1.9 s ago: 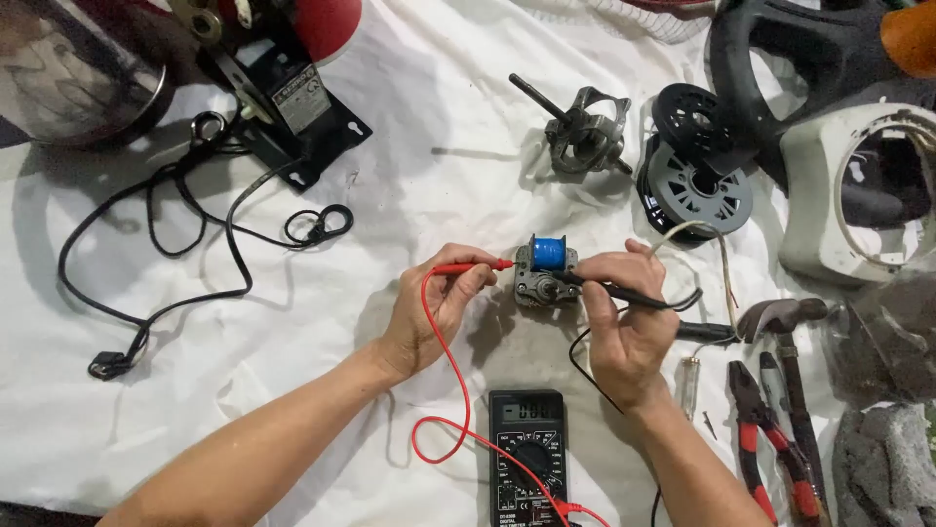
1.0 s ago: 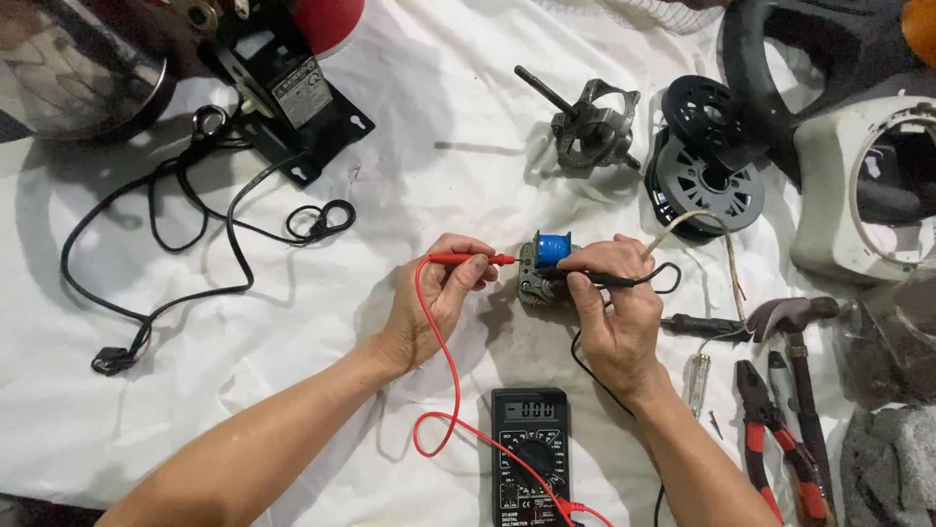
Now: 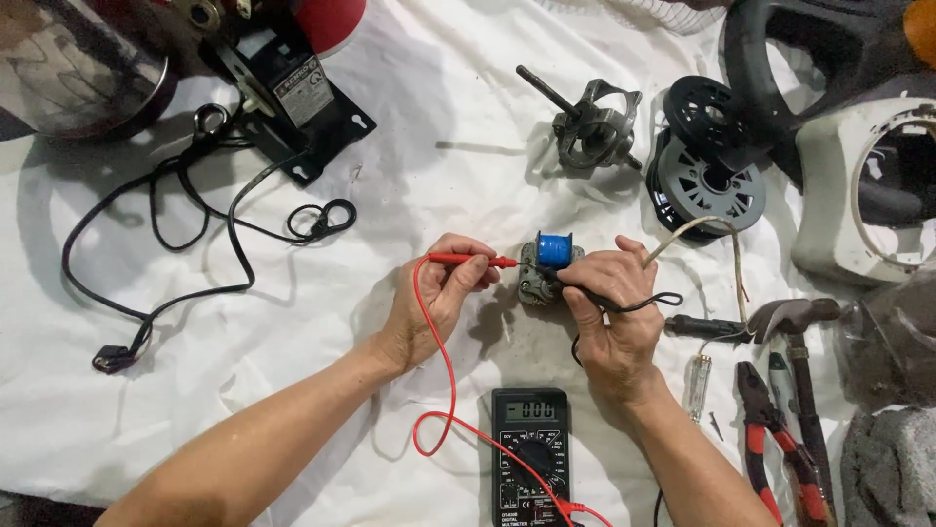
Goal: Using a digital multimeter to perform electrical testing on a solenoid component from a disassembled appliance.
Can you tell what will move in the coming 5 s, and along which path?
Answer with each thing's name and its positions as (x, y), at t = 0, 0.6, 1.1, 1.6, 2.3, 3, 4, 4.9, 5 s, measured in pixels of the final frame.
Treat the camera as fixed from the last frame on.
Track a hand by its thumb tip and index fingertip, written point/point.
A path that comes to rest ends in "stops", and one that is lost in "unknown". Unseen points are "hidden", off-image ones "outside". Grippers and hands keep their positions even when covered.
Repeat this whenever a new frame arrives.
black multimeter probe: (579, 287) (582, 288) (587, 286) (591, 288) (647, 285) (647, 284) (654, 287) (651, 275) (651, 275)
right hand: (571, 289)/(558, 274) (572, 286)/(563, 275) (576, 281)/(567, 274) (581, 281)/(572, 274) (649, 270)/(637, 273) (631, 267)/(622, 272) (634, 270)/(620, 278) (643, 260)/(622, 268) (641, 260)/(622, 266)

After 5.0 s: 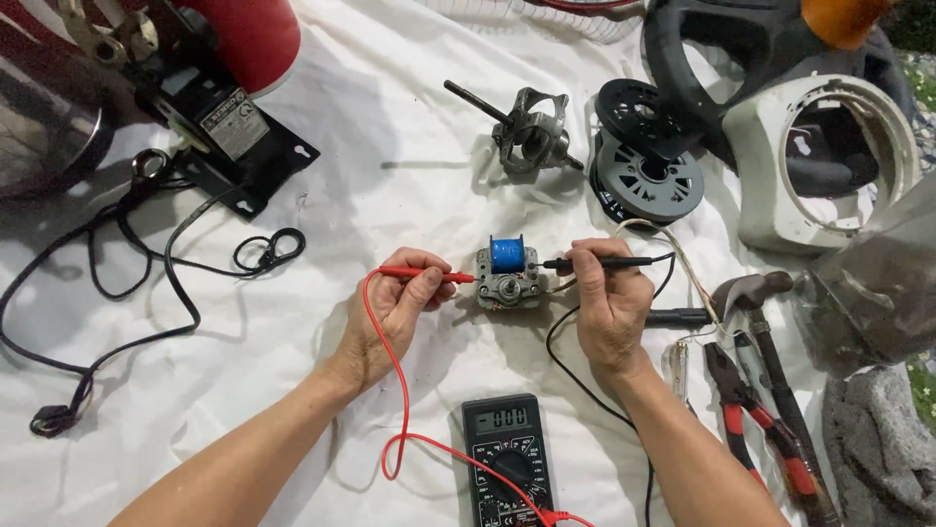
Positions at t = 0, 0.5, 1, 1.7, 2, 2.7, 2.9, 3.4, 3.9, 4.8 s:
black multimeter probe: (597, 262) (597, 264) (592, 269) (592, 271) (564, 301) (591, 279) (589, 275) (600, 259) (597, 263) (591, 261)
right hand: (584, 249)/(569, 258) (583, 251)/(570, 256) (575, 257)/(565, 261) (574, 258)/(566, 266) (537, 285)/(541, 280) (571, 270)/(562, 269) (571, 264)/(564, 268) (587, 243)/(569, 255) (583, 248)/(565, 260) (573, 252)/(563, 254)

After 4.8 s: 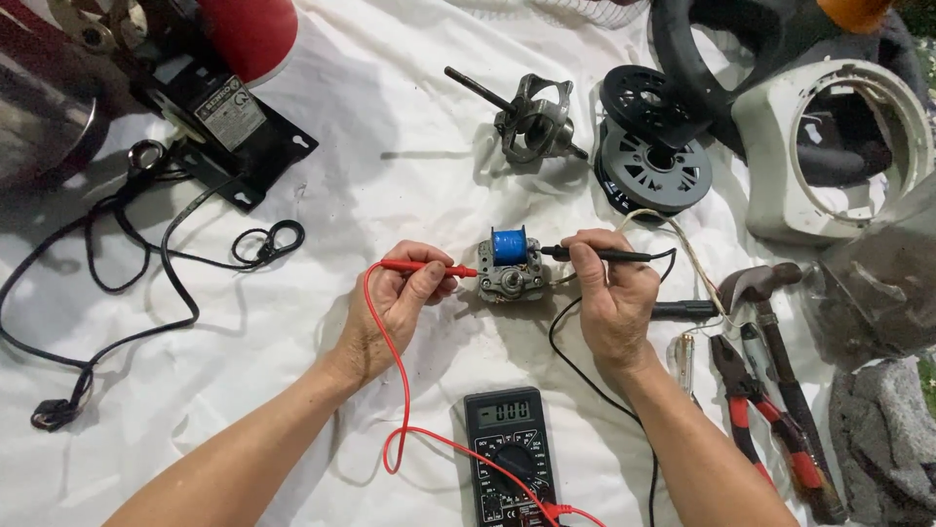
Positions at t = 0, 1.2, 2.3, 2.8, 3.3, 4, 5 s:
red multimeter probe: (430, 268) (428, 269) (585, 242) (520, 248) (414, 283) stops
black multimeter probe: (595, 253) (597, 250) (743, 272) (690, 266) (588, 269) (587, 279) (577, 277)
left hand: (443, 261)/(452, 263) (444, 265)/(447, 264) (599, 249)/(601, 248) (534, 253)/(544, 256) (437, 287)/(441, 276) (435, 295)/(439, 286) (428, 288)/(435, 275)
right hand: (577, 243)/(567, 245) (573, 241)/(568, 245) (731, 256)/(708, 264) (673, 252)/(666, 261) (571, 253)/(562, 259) (568, 263)/(558, 271) (559, 265)/(551, 267)

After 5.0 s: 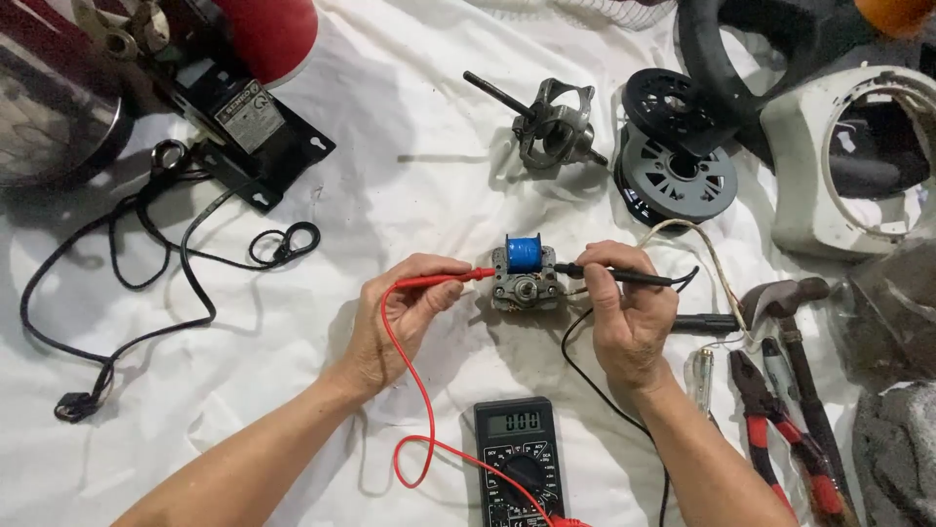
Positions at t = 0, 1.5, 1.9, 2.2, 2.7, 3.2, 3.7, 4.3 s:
black multimeter probe: (611, 274) (617, 270) (616, 276) (622, 275) (620, 279) (621, 275) (622, 273) (626, 262)
right hand: (593, 261)/(584, 263) (606, 255)/(599, 255) (606, 263)/(597, 268) (611, 259)/(601, 268) (607, 262)/(595, 271) (613, 261)/(598, 268) (613, 256)/(597, 267) (626, 243)/(604, 258)

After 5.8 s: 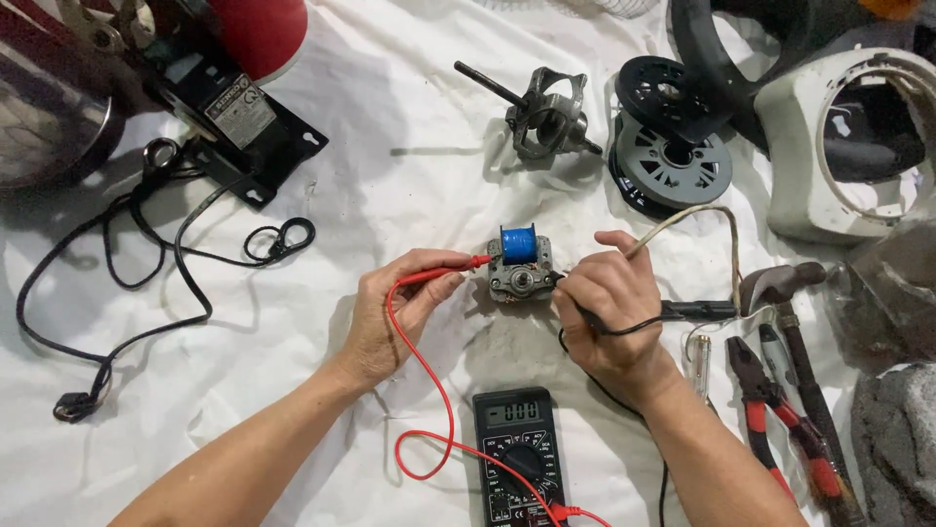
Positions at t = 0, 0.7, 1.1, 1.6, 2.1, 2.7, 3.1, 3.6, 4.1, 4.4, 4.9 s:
black multimeter probe: (579, 306) (583, 304) (611, 273) (619, 254) (622, 254) (620, 252) (613, 253) (607, 259) stops
right hand: (556, 291)/(559, 290) (558, 291)/(558, 283) (597, 258)/(589, 265) (609, 240)/(592, 253) (615, 237)/(600, 252) (614, 237)/(597, 247) (604, 239)/(592, 247) (599, 245)/(584, 253) (605, 243)/(586, 251) (611, 240)/(598, 241) (607, 242)/(593, 249)

